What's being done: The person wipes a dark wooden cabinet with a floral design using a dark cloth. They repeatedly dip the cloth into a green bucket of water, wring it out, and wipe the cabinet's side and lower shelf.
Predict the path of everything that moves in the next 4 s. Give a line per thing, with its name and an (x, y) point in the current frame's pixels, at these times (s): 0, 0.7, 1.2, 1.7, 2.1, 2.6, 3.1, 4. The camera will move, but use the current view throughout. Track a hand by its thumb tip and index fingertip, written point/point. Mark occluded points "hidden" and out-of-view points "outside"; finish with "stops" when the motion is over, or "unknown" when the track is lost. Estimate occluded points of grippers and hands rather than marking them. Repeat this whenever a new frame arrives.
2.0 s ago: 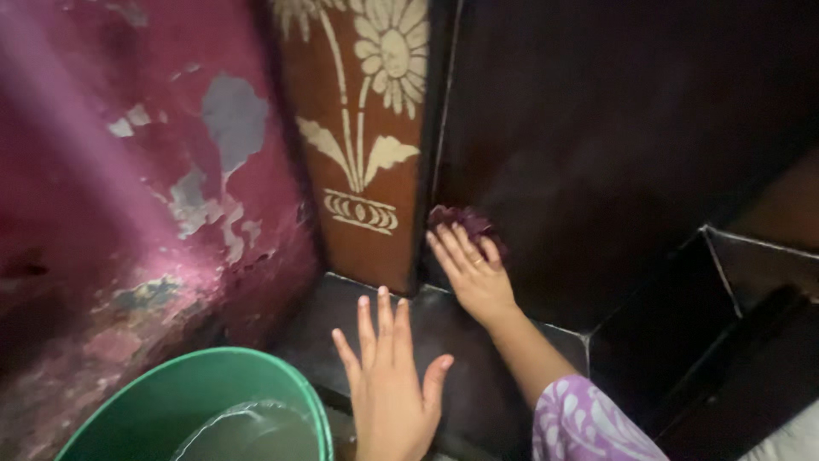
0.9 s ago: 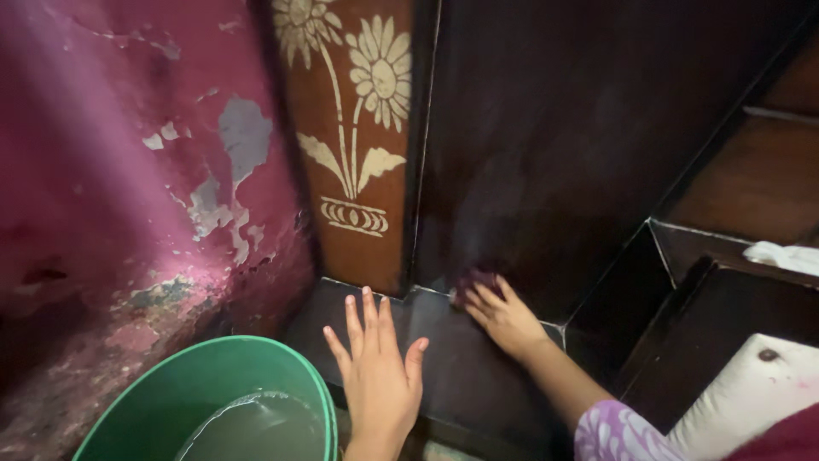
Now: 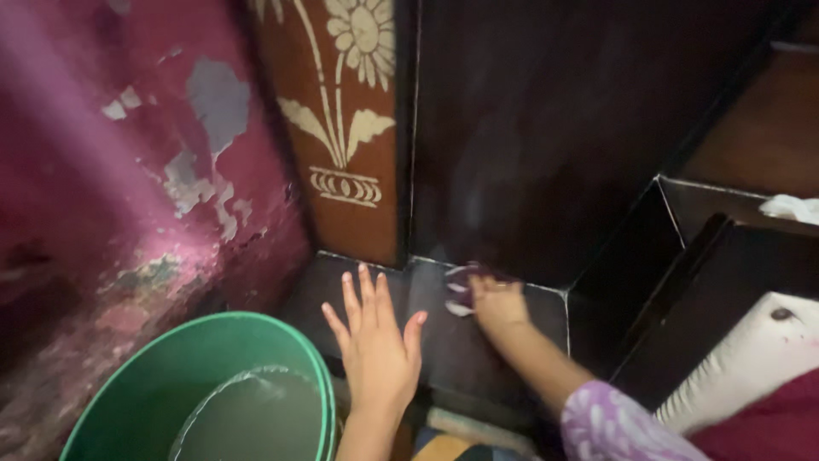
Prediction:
dark maroon cloth: (468, 287) (528, 380) (392, 328) (319, 302) (341, 274) (402, 319) (312, 270) (495, 355)
left hand: (420, 314)/(376, 277) (445, 321)/(401, 265) (244, 295)/(187, 250) (262, 305)/(219, 260) (254, 306)/(214, 262) (254, 298)/(212, 254) (267, 303)/(230, 259) (163, 310)/(101, 269)
right hand: (485, 298)/(482, 279) (513, 405)/(519, 369) (380, 374)/(377, 327) (320, 346)/(295, 313) (356, 300)/(333, 271) (402, 353)/(386, 318) (316, 297)/(305, 268) (497, 369)/(498, 353)

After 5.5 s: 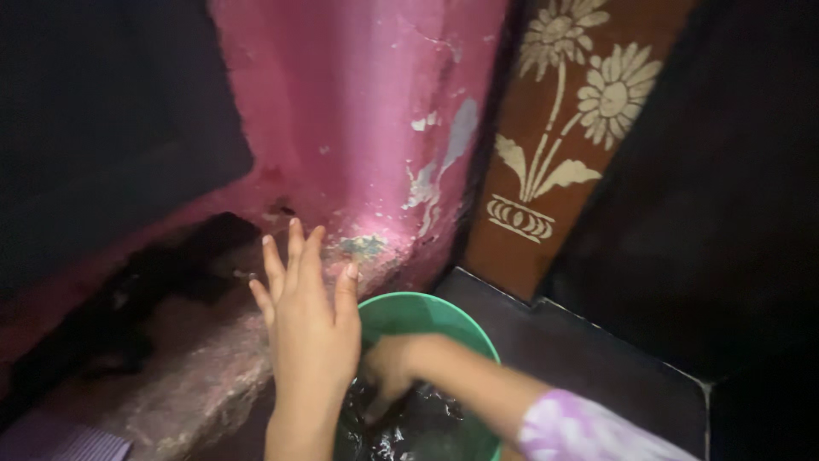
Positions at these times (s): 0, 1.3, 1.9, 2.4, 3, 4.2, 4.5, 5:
dark maroon cloth: (384, 412) (416, 356) (421, 337) (405, 332) (406, 394) (417, 386) (397, 368) (388, 325)
left hand: (350, 270)/(316, 232) (410, 366)/(387, 314) (459, 335)/(429, 317) (436, 311)/(422, 314) (422, 326)/(409, 355) (449, 360)/(439, 287) (439, 375)/(452, 303) (415, 302)/(402, 284)
right hand: (374, 421)/(383, 392) (494, 287)/(462, 267) (428, 308)/(411, 314) (430, 307)/(409, 315) (386, 399)/(370, 392) (452, 373)/(399, 352) (383, 417)/(384, 382) (386, 358)/(390, 345)

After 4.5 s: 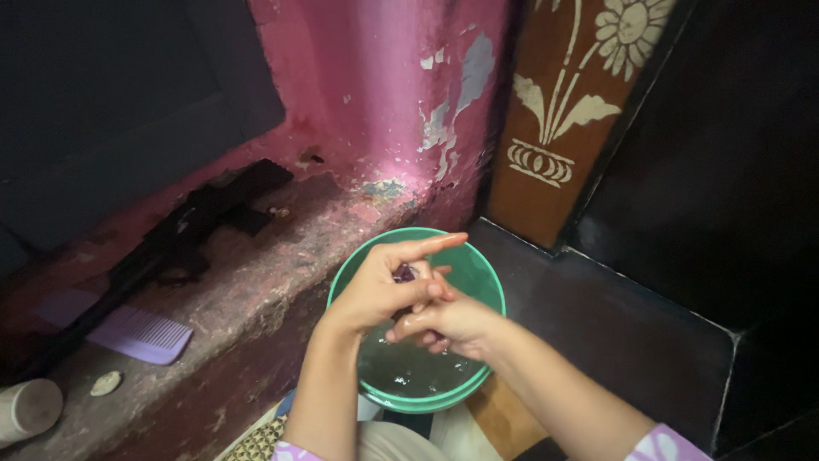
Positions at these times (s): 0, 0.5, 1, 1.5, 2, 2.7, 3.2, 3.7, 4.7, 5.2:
dark maroon cloth: (408, 288) (406, 256) (410, 262) (415, 269) (420, 277) (413, 266) (388, 209) (373, 213) (381, 226) (413, 199)
green plastic bucket: (417, 324) (417, 324) (417, 324) (417, 324) (417, 324) (413, 311) (522, 283) (542, 248) stops
left hand: (440, 291)/(458, 231) (428, 232)/(418, 217) (393, 228)/(396, 230) (397, 232)/(404, 231) (410, 213)/(411, 205) (378, 217)/(369, 199) (384, 236)/(334, 190) (387, 237)/(349, 192) (397, 240)/(374, 202) (426, 204)/(394, 173)
right hand: (396, 331)/(401, 305) (404, 286)/(410, 277) (407, 270)/(415, 273) (414, 278)/(420, 274) (441, 361)/(444, 257) (482, 376)/(485, 366) (579, 345)/(583, 340) (568, 316)/(568, 292) (503, 415)/(523, 363) (612, 297)/(599, 251)

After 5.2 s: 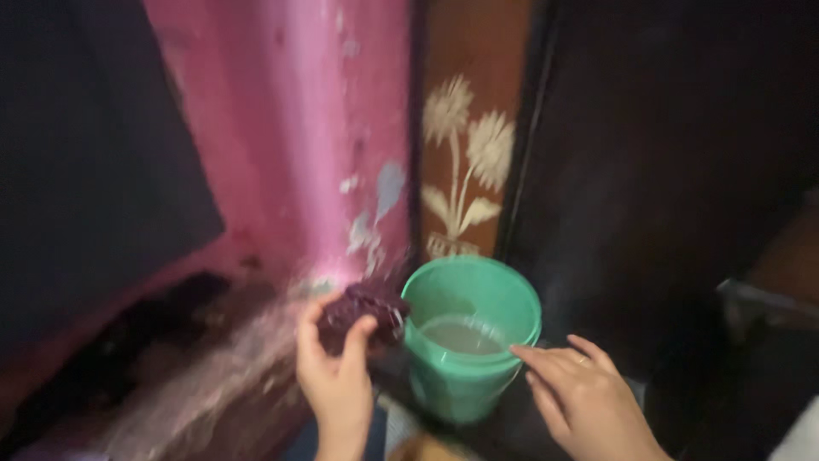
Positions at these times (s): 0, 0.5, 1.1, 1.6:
dark maroon cloth: (361, 316) (670, 86) outside outside
left hand: (372, 320)/(344, 296) (668, 95)/(606, 49) outside outside
right hand: (530, 386)/(513, 347) (697, 157)/(724, 37) outside outside

